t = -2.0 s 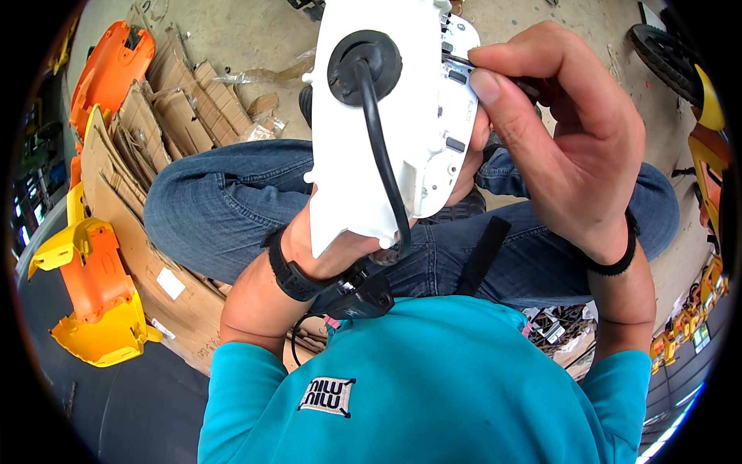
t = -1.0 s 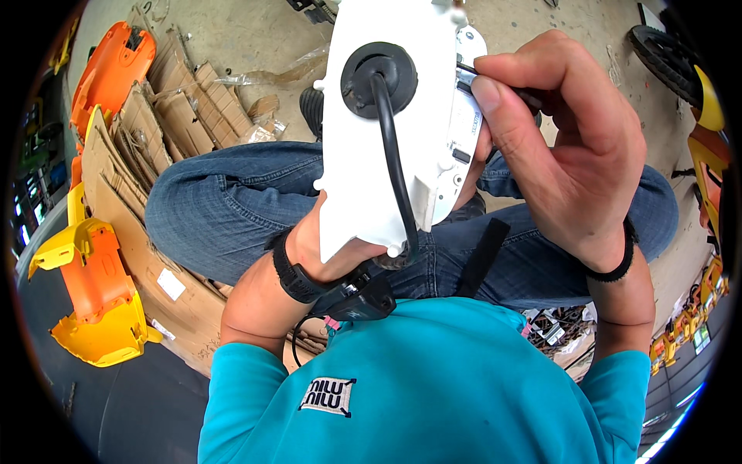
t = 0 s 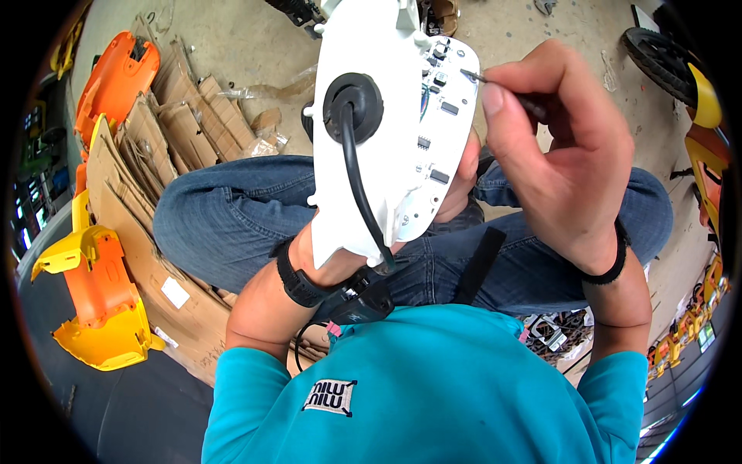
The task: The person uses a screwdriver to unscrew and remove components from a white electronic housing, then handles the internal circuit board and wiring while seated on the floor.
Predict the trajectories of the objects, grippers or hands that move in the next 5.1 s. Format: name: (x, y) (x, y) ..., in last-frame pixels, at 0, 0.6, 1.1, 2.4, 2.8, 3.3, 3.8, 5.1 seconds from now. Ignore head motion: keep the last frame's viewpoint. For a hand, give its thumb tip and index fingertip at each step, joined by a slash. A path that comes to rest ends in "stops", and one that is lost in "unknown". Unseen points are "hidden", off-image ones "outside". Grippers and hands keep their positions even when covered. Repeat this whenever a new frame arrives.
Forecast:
white oval circuit board: hidden hidden (405, 69) (394, 139) (391, 136) (352, 102) hidden (324, 101)
white plastic housing cover with black cable: hidden hidden (447, 111) (517, 217) (502, 188) (468, 116) (393, 88) (236, 103)
thin metal screwdriver bit: (499, 87) (515, 104) (548, 65) (512, 90) (493, 107) hidden hidden hidden
right hand: (489, 103)/(493, 85) (517, 114)/(515, 94) (543, 69)/(550, 58) (524, 104)/(521, 80) (512, 108)/(485, 88) (485, 139)/(463, 103) (473, 175)/(485, 160) (386, 449)/(354, 450)

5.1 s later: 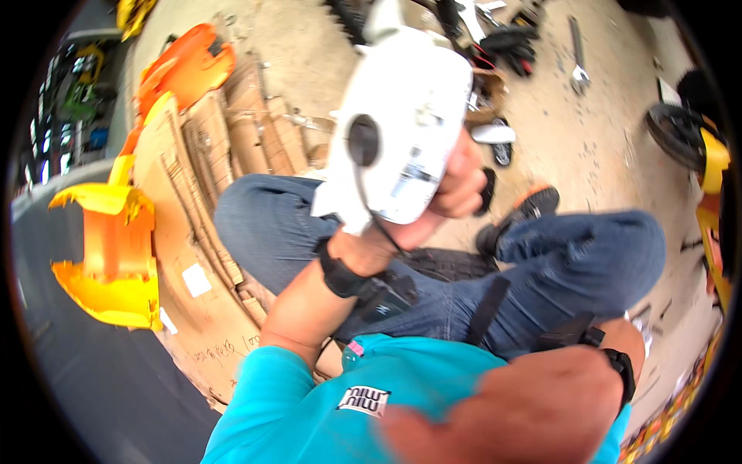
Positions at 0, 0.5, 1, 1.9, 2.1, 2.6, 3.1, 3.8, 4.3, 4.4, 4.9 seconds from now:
white oval circuit board: (431, 145) (455, 143) (477, 174) (474, 181) (477, 183) (477, 186) (472, 182) (469, 183) (467, 182) (468, 183) (473, 189)
white plastic housing cover with black cable: (373, 128) (391, 129) (403, 138) (423, 147) (427, 151) (428, 154) (417, 150) (414, 151) (414, 151) (414, 152) (419, 154)
thin metal screwdriver bit: hidden hidden (469, 283) hidden hidden hidden (547, 205) (554, 182) (533, 181) stops
left hand: (416, 118)/(447, 171) (416, 125)/(465, 182) (434, 118)/(505, 170) (451, 138)/(526, 161) (442, 140)/(509, 165) (441, 145)/(499, 173) (436, 129)/(484, 216) (433, 128)/(485, 214) (440, 136)/(492, 208) (440, 133)/(488, 214) (436, 132)/(485, 216)
right hand: (438, 387)/(425, 368) (468, 280)/(445, 156) (460, 302)/(446, 172) (516, 279)/(495, 161) (505, 287)/(490, 162) (499, 286)/(482, 171) (560, 213)/(552, 194) (554, 187)/(543, 174) (538, 181)/(527, 174) stops

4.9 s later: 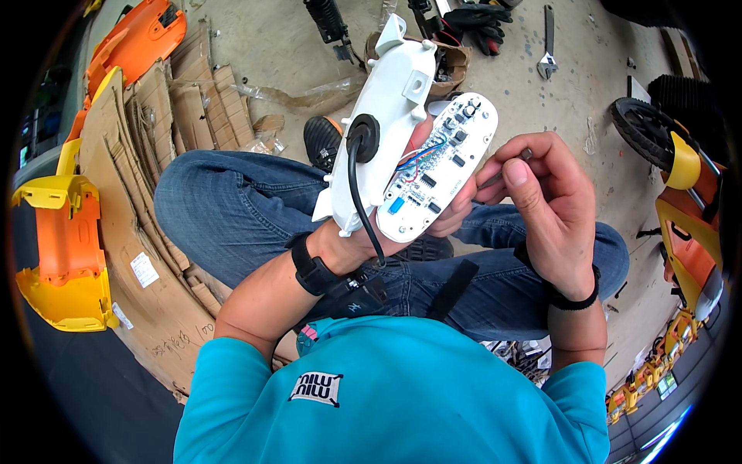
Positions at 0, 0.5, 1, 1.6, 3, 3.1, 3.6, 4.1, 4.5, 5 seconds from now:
white plastic housing cover with black cable: (378, 128) (378, 130) (378, 130) (388, 136) (383, 133) (383, 133) (384, 134) (381, 133) (383, 144) (385, 146)
thin metal screwdriver bit: (506, 169) (503, 172) (503, 172) (505, 173) (508, 169) (507, 170) (504, 164) (499, 159) (487, 157) (483, 149)
left hand: (399, 104)/(450, 199) (411, 120)/(474, 161) (409, 104)/(467, 188) (397, 107)/(454, 196) (398, 106)/(455, 205) (398, 107)/(459, 203) (401, 108)/(458, 207) (400, 105)/(456, 193) (413, 108)/(468, 190) (402, 107)/(464, 178)
right hand: (513, 167)/(501, 155) (510, 170)/(499, 159) (508, 170)/(499, 161) (509, 168)/(500, 161) (523, 181)/(517, 157) (515, 181)/(513, 155) (504, 179)/(510, 156) (500, 179)/(509, 162) (489, 176)/(499, 159) (489, 168)/(495, 156)

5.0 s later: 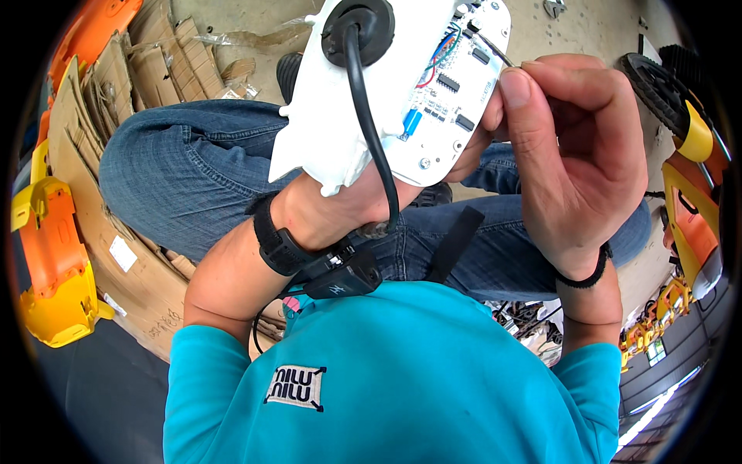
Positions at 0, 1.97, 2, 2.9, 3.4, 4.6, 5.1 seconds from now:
white oval circuit board: (450, 88) (457, 94) (458, 94) (466, 102) (470, 113) (471, 102) (473, 105)
white plastic housing cover with black cable: (362, 60) (369, 69) (369, 69) (385, 77) (399, 73) stops
left hand: (385, 10)/(481, 104) (388, 31)/(475, 113) (389, 32)/(475, 113) (407, 54)/(469, 127) (421, 70)/(469, 135) (444, 94)/(463, 137) (441, 88)/(463, 134)
right hand: (519, 92)/(528, 75) (521, 96)/(535, 81) (521, 96)/(536, 80) (521, 95)/(536, 87) stops

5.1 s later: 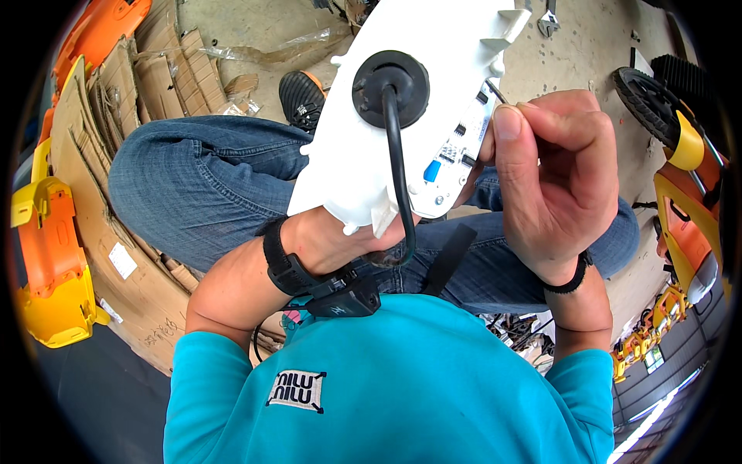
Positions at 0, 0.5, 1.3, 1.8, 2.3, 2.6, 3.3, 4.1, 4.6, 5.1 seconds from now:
white oval circuit board: (467, 132) (451, 120) (458, 128) (460, 129) (456, 126) (461, 131) (463, 133) (454, 129) (451, 149) (442, 174)
white plastic housing cover with black cable: (397, 104) (377, 98) (385, 103) (389, 104) (383, 103) (388, 106) (390, 107) (373, 96) (360, 106) (346, 136)
thin metal screwdriver bit: (503, 101) (501, 104) (499, 101) (499, 102) (498, 101) (499, 104) (500, 103) (508, 115) (524, 179) (539, 199)
left hand: (438, 117)/(458, 159) (427, 102)/(458, 151) (414, 94)/(457, 153) (407, 87)/(458, 154) (400, 81)/(460, 155) (398, 79)/(462, 157) (389, 67)/(465, 156) (383, 55)/(472, 142) (357, 73)/(479, 130) (357, 116)/(462, 145)
right hand: (514, 124)/(524, 117) (508, 126)/(524, 119) (507, 125)/(523, 116) (508, 123)/(519, 117) (508, 123)/(522, 117) (509, 124)/(522, 118) (513, 125)/(522, 119) (522, 138)/(535, 133) (521, 185)/(559, 178) (537, 230)/(574, 203)

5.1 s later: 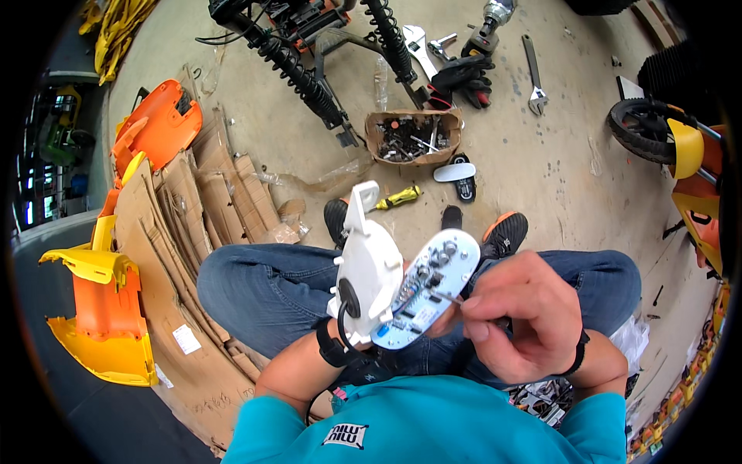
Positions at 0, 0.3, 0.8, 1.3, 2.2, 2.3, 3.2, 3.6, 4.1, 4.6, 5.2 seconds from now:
white oval circuit board: (428, 289) (431, 291) (435, 286) (433, 293) (404, 293) (401, 295) (394, 300) (398, 298) (405, 292) (400, 295) (416, 283)
white plastic housing cover with black cable: (366, 273) (364, 281) (368, 279) (365, 288) (330, 263) (325, 265) (316, 273) (322, 278) (332, 263) (326, 266) (351, 257)
thin metal screwdriver bit: (459, 302) (461, 304) (464, 296) (463, 306) (439, 315) (439, 316) (438, 318) (439, 315) (442, 313) (443, 313) (460, 299)
left hand: (371, 261)/(443, 266) (382, 272)/(451, 289) (391, 269)/(448, 270) (387, 279)/(448, 273) (320, 258)/(428, 268) (325, 261)/(427, 275) (338, 276)/(422, 293) (347, 279)/(431, 288) (354, 258)/(439, 291) (351, 265)/(431, 285) (356, 247)/(446, 265)
right hand: (470, 317)/(472, 302) (466, 318)/(472, 297) (469, 311)/(477, 293) (467, 314)/(475, 299) (456, 326)/(464, 322) (453, 328)/(463, 324) (450, 326)/(467, 330) (455, 321)/(469, 326) (463, 321)/(472, 324) (460, 322)/(471, 324) (474, 310)/(482, 307)

